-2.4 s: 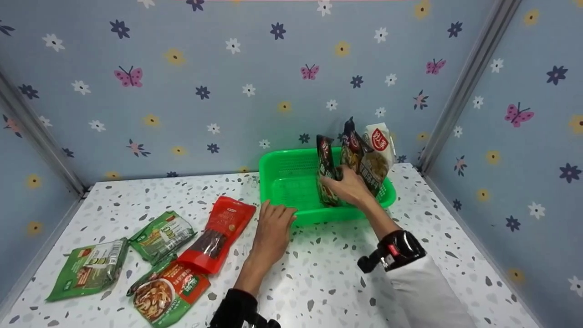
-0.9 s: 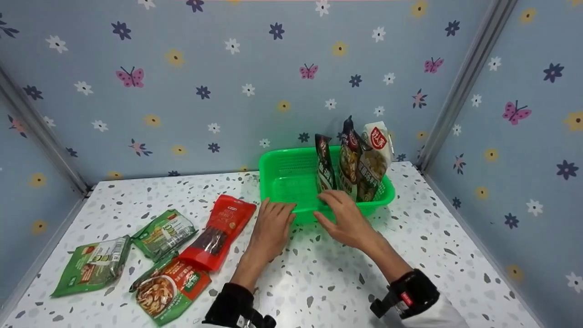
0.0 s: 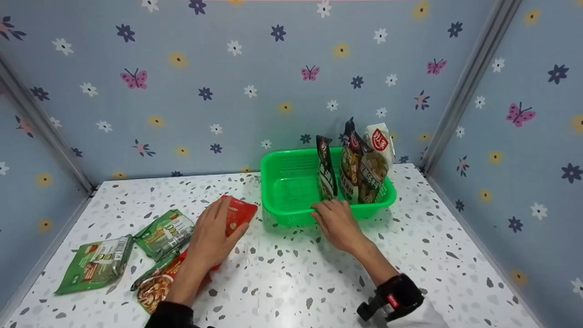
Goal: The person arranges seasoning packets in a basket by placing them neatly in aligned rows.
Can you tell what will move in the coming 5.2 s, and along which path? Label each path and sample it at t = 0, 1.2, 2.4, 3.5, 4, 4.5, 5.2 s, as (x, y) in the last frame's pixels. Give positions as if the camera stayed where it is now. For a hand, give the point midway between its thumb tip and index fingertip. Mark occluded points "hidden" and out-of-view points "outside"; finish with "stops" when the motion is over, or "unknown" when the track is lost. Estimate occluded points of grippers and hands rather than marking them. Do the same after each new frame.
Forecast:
red pouch of dried chilies: (228, 228) (224, 231) (247, 211) (296, 230) (302, 232) (306, 226) (349, 191)
left hand: (233, 205) (211, 221) (237, 212) (287, 230) (291, 234) (296, 230) (286, 207)
right hand: (304, 207) (303, 207) (302, 205) (306, 200) (304, 204) (311, 200) (360, 172)

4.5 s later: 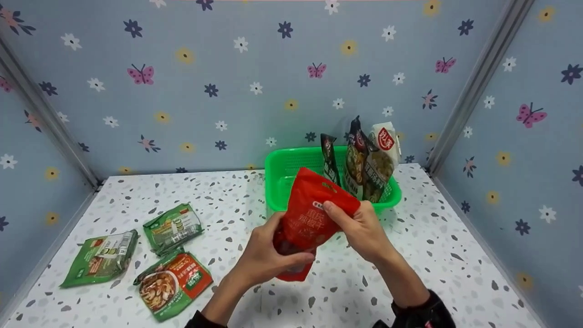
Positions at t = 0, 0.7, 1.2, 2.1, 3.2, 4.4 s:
red pouch of dried chilies: (311, 224) (355, 192) (360, 186) (319, 155) (304, 164) (315, 161)
left hand: (300, 228) (290, 205) stops
right hand: (316, 199) (365, 171) (373, 168) (325, 144) (300, 143) (310, 139)

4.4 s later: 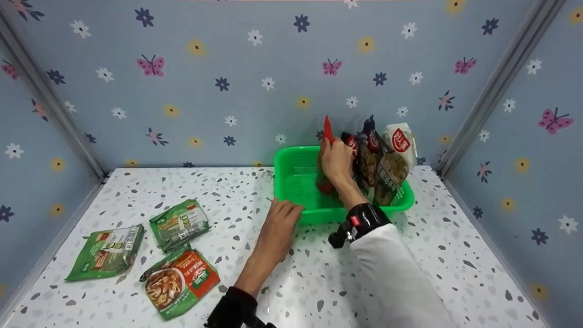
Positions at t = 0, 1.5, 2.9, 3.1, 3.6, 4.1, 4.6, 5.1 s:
left hand: (296, 207) (294, 207) (294, 207) (293, 207) (289, 207) (237, 202) (173, 210) (162, 225)
right hand: (321, 138) (325, 112) (319, 206) stops

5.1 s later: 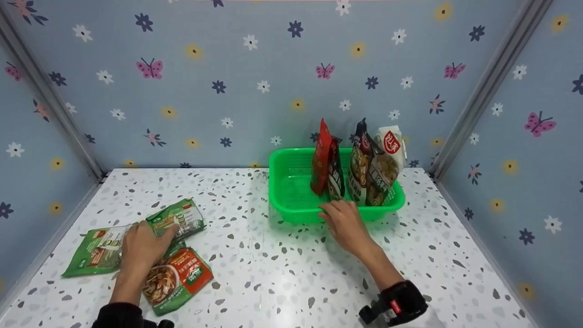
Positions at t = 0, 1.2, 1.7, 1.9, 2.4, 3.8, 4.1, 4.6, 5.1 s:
yellow and green corn soup packet: (177, 222) (187, 207) (210, 192) (233, 192) (281, 203) (308, 196) (312, 200) (319, 206) (322, 204)
left hand: (158, 224) (174, 208) (197, 192) (219, 192) (263, 201) (297, 205) (303, 210) (314, 219) (318, 220)
right hand: (312, 207) (312, 207) (312, 207) (312, 207) (322, 195) (321, 201) (317, 199) (320, 203) (326, 206)

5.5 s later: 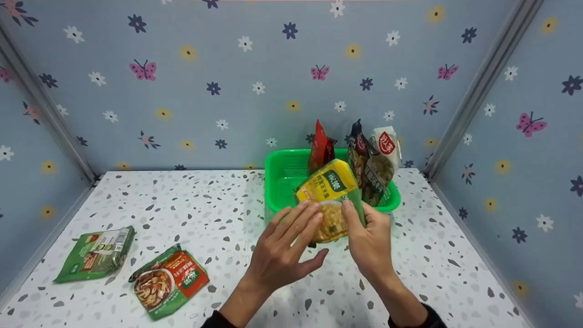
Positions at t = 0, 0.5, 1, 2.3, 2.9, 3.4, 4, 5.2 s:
yellow and green corn soup packet: (330, 201) (351, 188) (349, 189) (310, 173) (310, 183) stops
left hand: (317, 226) (285, 201) (285, 208) stops
right hand: (334, 203) (357, 197) (354, 192) (307, 163) (305, 172) (306, 181) (307, 184) (301, 190)

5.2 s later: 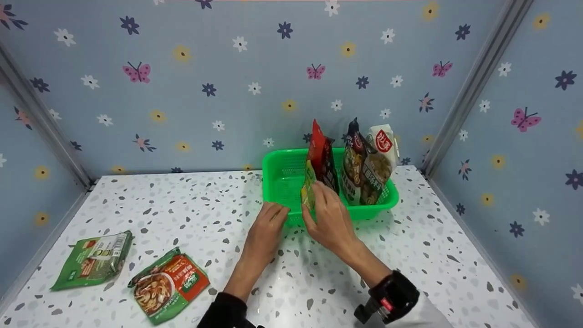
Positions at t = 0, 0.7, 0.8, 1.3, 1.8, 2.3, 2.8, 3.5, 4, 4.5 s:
orange and green soup packet: (169, 286) (169, 286) (169, 286) (169, 286) (169, 286) (169, 286) (174, 288) (184, 279) (221, 263) (254, 239)
left hand: (283, 209) (283, 209) (282, 209) (263, 211) (194, 225) (169, 241) (167, 253) (177, 248) (205, 234) (233, 211)
right hand: (299, 190) (292, 208) stops

